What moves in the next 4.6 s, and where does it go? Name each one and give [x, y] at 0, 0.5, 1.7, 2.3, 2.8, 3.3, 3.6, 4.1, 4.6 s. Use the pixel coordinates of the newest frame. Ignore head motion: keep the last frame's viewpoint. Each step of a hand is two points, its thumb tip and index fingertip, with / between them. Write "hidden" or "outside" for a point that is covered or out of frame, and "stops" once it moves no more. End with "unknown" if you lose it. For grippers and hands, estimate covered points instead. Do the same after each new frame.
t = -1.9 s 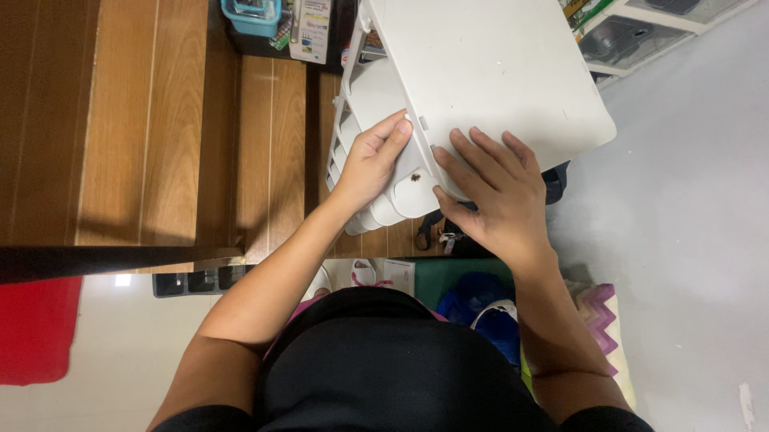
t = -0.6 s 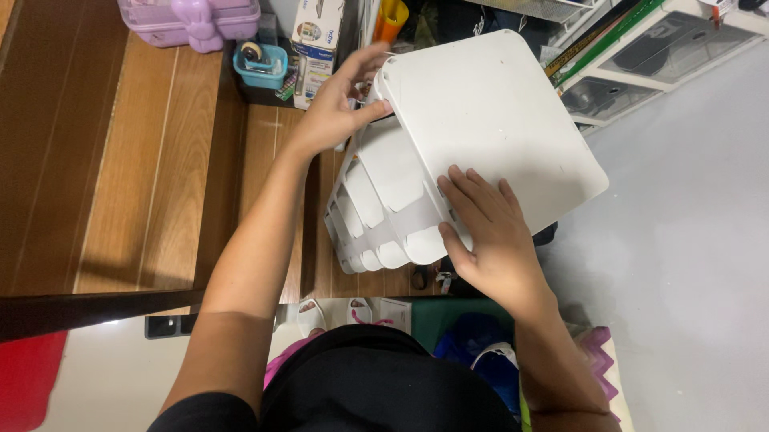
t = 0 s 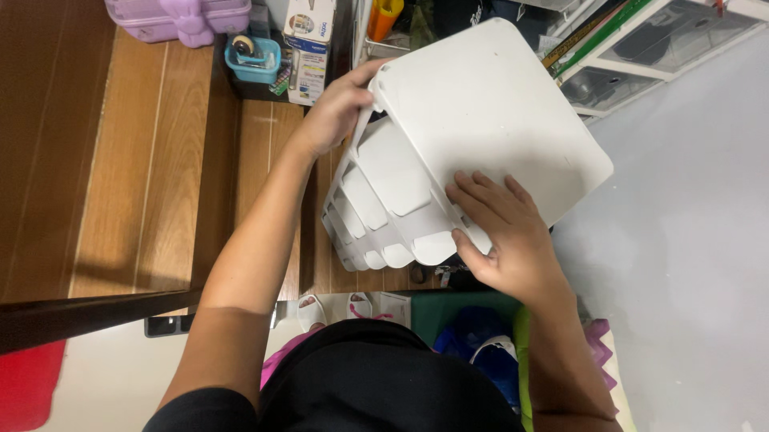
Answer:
white plastic tiered shelf rack: [475, 138] [463, 121] [463, 127] [466, 130] [469, 130] [464, 128] [466, 127] [474, 133] [480, 129]
left hand: [370, 96]/[399, 61] [374, 158]/[376, 119] [384, 182]/[401, 168] [376, 183]/[393, 171] [386, 199]/[399, 166] [391, 180]/[403, 166] [387, 184]/[388, 149] [394, 183]/[358, 117] [485, 228]/[512, 209]
right hand: [457, 231]/[452, 189] [508, 211]/[494, 186] [423, 204]/[406, 189] [423, 205]/[407, 191] [422, 204]/[408, 192] [395, 211]/[402, 192] [402, 216]/[402, 199] [496, 215]/[532, 196] [494, 213]/[525, 201]

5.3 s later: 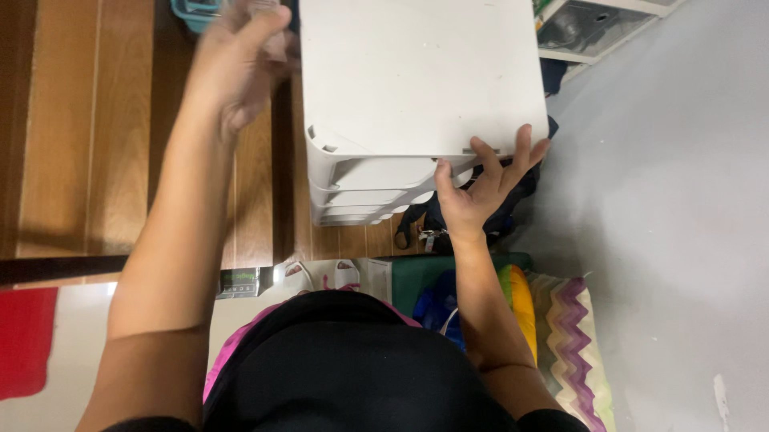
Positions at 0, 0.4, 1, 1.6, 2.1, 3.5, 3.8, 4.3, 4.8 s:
white plastic tiered shelf rack: [418, 70] [403, 57] [370, 64] [374, 57] [387, 63] [392, 61] [394, 61] [392, 58] [413, 87]
left hand: [287, 11]/outside [314, 71]/[320, 49] [375, 151]/[352, 122] [342, 193]/[348, 177] [315, 139]/[318, 104] [305, 102]/[328, 96] [310, 105]/[331, 116] [309, 115]/[333, 121] [336, 134]/[331, 126]
right hand: [444, 159]/[474, 144] [460, 139]/[476, 115] [481, 72]/[479, 27] [334, 176]/[334, 127] [345, 138]/[321, 111] [318, 160]/[316, 122] [320, 154]/[315, 121] [402, 188]/[436, 180] [460, 158]/[472, 121]

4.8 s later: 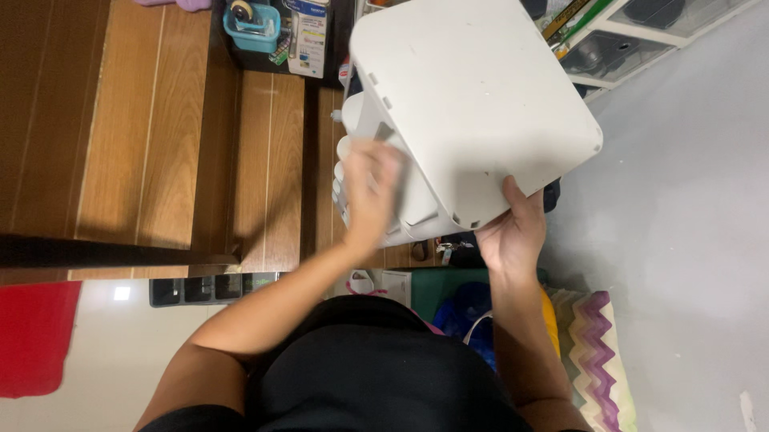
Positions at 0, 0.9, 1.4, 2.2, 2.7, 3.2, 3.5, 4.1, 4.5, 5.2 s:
white plastic tiered shelf rack: [466, 114] [443, 99] [453, 102] [448, 100] [444, 100] [434, 104] [432, 103] [436, 113] [438, 112] [404, 114]
left hand: [396, 155]/[388, 148] [371, 139]/[378, 134] [376, 139]/[383, 133] [369, 69]/[381, 46] [382, 130]/[371, 101] [383, 183]/[380, 196] [338, 54]/[346, 46] [345, 80]/[360, 74] [349, 125]/[359, 108] [321, 118]/[334, 109]
right hand: [511, 180]/[519, 145] [523, 122]/[565, 74] [408, 164]/[409, 158] [460, 237]/[479, 219] [482, 176]/[542, 155] [535, 131]/[551, 78] [532, 128]/[547, 77] [536, 143]/[505, 123] [537, 108]/[504, 95] [500, 133]/[470, 123]

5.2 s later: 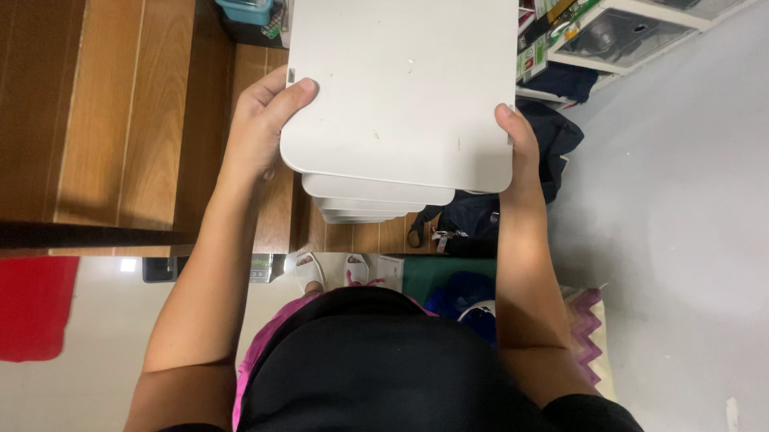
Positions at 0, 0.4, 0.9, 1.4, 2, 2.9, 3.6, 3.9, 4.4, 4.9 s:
white plastic tiered shelf rack: [401, 84] [414, 75] [399, 91] [405, 96] [399, 98] [388, 103] [404, 109] [403, 117] [383, 159] [395, 168]
left hand: [308, 84]/[324, 75] [327, 79]/[337, 67] [291, 59]/[302, 52] outside outside [273, 166]/[270, 130] [307, 174]/[298, 151] [307, 175]/[297, 151] [301, 179]/[300, 154] [285, 198]/[287, 171]
right hand: [504, 110]/[474, 98] [517, 89]/[486, 75] [505, 105]/[484, 94] outside outside [471, 168]/[478, 146] [437, 184]/[451, 159] [436, 184]/[451, 155] [432, 193]/[452, 170] [452, 195]/[463, 169]

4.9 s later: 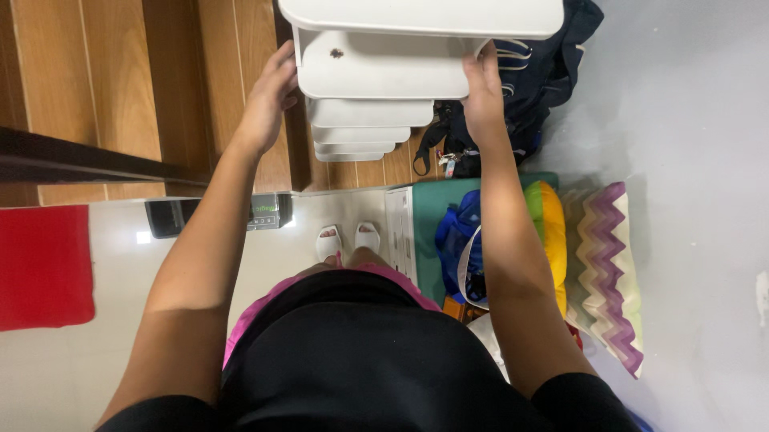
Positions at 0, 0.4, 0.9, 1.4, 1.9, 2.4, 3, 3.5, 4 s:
white plastic tiered shelf rack: [406, 30] [413, 24] [417, 36] [408, 42] [409, 33] [409, 30] [409, 36] outside outside
left hand: [288, 68]/[287, 46] [320, 94]/[311, 65] [318, 94]/[317, 78] [316, 84]/[314, 82] [322, 84]/[320, 90] [324, 98]/[304, 76] [331, 98]/[304, 54] [330, 85]/[302, 47] [325, 125]/[328, 92]
right hand: [470, 61]/[481, 35] [440, 96]/[444, 88] [442, 101]/[441, 99] [440, 102]/[441, 95] [437, 98]/[440, 92] [437, 100]/[441, 94] [476, 89]/[479, 64] [478, 79]/[479, 56] [476, 94]/[501, 55]

